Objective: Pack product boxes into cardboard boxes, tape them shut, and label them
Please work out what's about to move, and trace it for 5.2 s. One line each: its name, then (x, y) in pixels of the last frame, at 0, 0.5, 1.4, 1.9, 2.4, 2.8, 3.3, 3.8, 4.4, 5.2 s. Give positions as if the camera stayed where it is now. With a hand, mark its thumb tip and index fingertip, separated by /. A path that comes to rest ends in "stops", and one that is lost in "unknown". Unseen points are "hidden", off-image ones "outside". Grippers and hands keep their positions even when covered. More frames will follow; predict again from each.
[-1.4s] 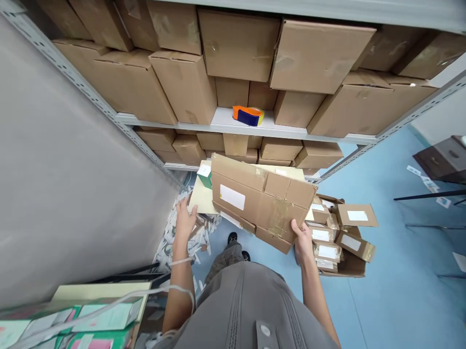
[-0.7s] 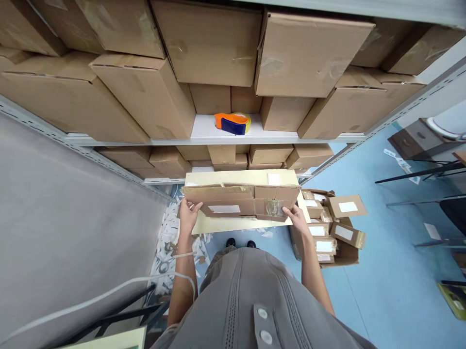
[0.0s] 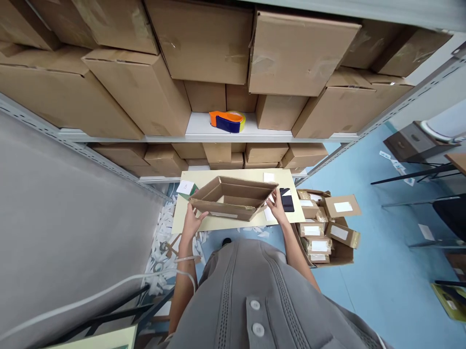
orange and blue tape dispenser: (227, 122) (227, 122) (227, 122) (227, 122) (227, 122) (227, 122) (226, 122) (226, 129) (245, 192) (242, 195)
left hand: (208, 211)/(198, 199) (210, 211)/(208, 200) (209, 214)/(204, 209) (210, 213)/(199, 205) (218, 210)/(214, 197) (233, 214)/(231, 201) (232, 214)/(231, 200) (232, 213)/(231, 200) (230, 210)/(231, 201) (229, 201)/(227, 202)
right hand: (266, 199)/(274, 185) (264, 200)/(256, 197) (254, 207)/(256, 195) (254, 197)/(255, 181) (254, 207)/(254, 196) (254, 206)/(254, 195) (232, 128)/(232, 119) (229, 130)/(231, 131) (247, 178)/(259, 187) (244, 183)/(255, 191)

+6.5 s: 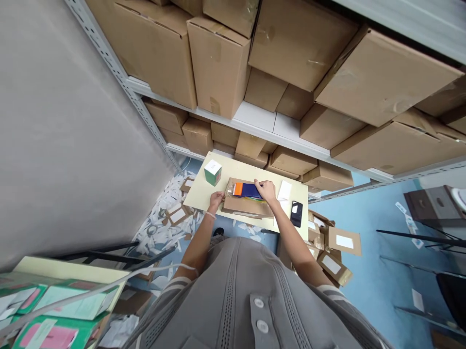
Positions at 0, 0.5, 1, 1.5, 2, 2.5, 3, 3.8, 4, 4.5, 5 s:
orange and blue tape dispenser: (248, 191) (248, 192) (249, 191) (312, 204) (293, 204) (286, 204) (282, 220) (284, 132) (274, 123) stops
right hand: (255, 180)/(258, 192) (256, 181)/(257, 191) (254, 181)/(257, 189) (320, 196)/(321, 205) (296, 196)/(299, 201) (291, 195)/(292, 197) (294, 216)/(293, 218) (287, 135)/(289, 135) (276, 125)/(279, 123) (277, 185)/(283, 187) (266, 199)/(267, 201)

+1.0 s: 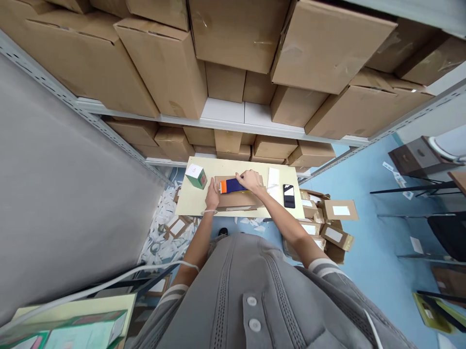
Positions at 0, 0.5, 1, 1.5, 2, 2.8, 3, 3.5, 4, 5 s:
orange and blue tape dispenser: (234, 185) (298, 183) (280, 187) (274, 189) (275, 205) (252, 119) (242, 112) stops
left hand: (217, 184)/(213, 178) (217, 184)/(213, 178) (220, 182)/(214, 181) (218, 183)/(215, 183) (218, 183)/(216, 184) (217, 184)/(217, 184) (216, 184)/(216, 183) (216, 184)/(216, 184) (229, 188)/(220, 183) (229, 189)/(223, 188)
right hand: (235, 174)/(241, 181) (302, 173)/(306, 182) (281, 179)/(286, 183) (276, 179)/(278, 181) (284, 198)/(284, 201) (255, 121)/(258, 121) (244, 114)/(247, 112) (261, 173)/(268, 174) (254, 189)/(256, 191) unknown

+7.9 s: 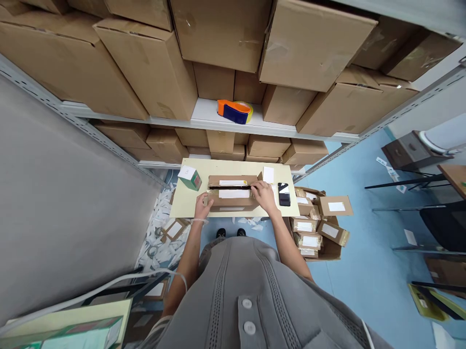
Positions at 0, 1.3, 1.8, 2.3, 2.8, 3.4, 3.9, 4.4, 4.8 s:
brown cardboard shipping box: (234, 193) (231, 196) (234, 198) (234, 201) (199, 259) outside outside outside outside
left hand: (213, 200)/(210, 196) (203, 214)/(211, 215) (199, 219)/(208, 220) (179, 236)/(189, 232) outside/(163, 341) outside outside outside outside
right hand: (253, 187)/(250, 187) (252, 181)/(247, 173) (258, 187)/(251, 176) (265, 196)/(256, 179) (224, 234)/(209, 222) (117, 341)/(78, 341) outside outside outside

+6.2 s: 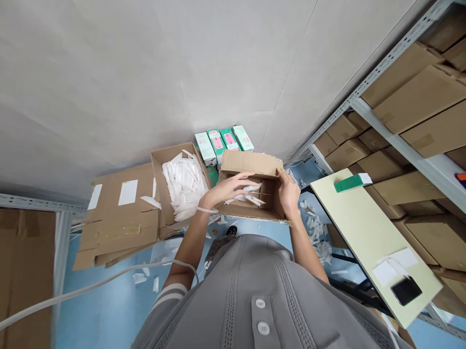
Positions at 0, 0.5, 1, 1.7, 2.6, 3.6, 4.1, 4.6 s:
brown cardboard shipping box: (252, 188) (255, 185) (253, 185) (251, 187) (254, 188) (355, 235) (378, 236) (374, 224)
bunch of white paper strips: hidden hidden (198, 202) (187, 161) (252, 198) hidden hidden hidden
left hand: (247, 187)/(253, 183) (196, 187)/(185, 180) (205, 205)/(207, 201) (193, 165)/(195, 165) (253, 184)/(265, 180) (361, 220)/(362, 220) (390, 211)/(389, 215) (381, 208)/(379, 213)
right hand: (286, 185)/(278, 169) (290, 186)/(284, 171) (287, 187)/(281, 171) (287, 187)/(281, 171) (290, 194)/(285, 176) (400, 270)/(401, 251) (417, 270)/(419, 257) (410, 249)/(409, 237)

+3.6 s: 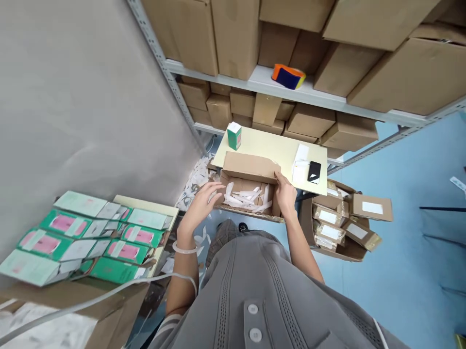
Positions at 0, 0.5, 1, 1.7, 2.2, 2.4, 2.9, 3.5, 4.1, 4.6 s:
brown cardboard shipping box: (250, 188) (270, 166) (267, 155) (266, 147) (266, 151) (266, 150) (266, 150) (271, 153) stops
green and pink product box: (234, 136) (234, 136) (234, 136) (234, 136) (235, 136) (235, 137) (232, 136) (233, 140) (262, 148) (268, 160)
left hand: (220, 194)/(227, 188) (248, 152)/(252, 154) (251, 149)/(254, 152) (255, 151)/(258, 152) (240, 133)/(237, 125) (240, 134)/(239, 127) (232, 129)/(228, 124) (226, 126)/(217, 124) (254, 133)/(248, 132) (259, 150)/(255, 151)
right hand: (283, 188)/(276, 173) (297, 170)/(294, 158) (291, 154)/(287, 145) (283, 152)/(284, 142) (274, 159)/(278, 139) (275, 158)/(279, 138) (275, 157)/(278, 140) (266, 152)/(268, 147) (283, 146)/(281, 148) (287, 153)/(288, 158)

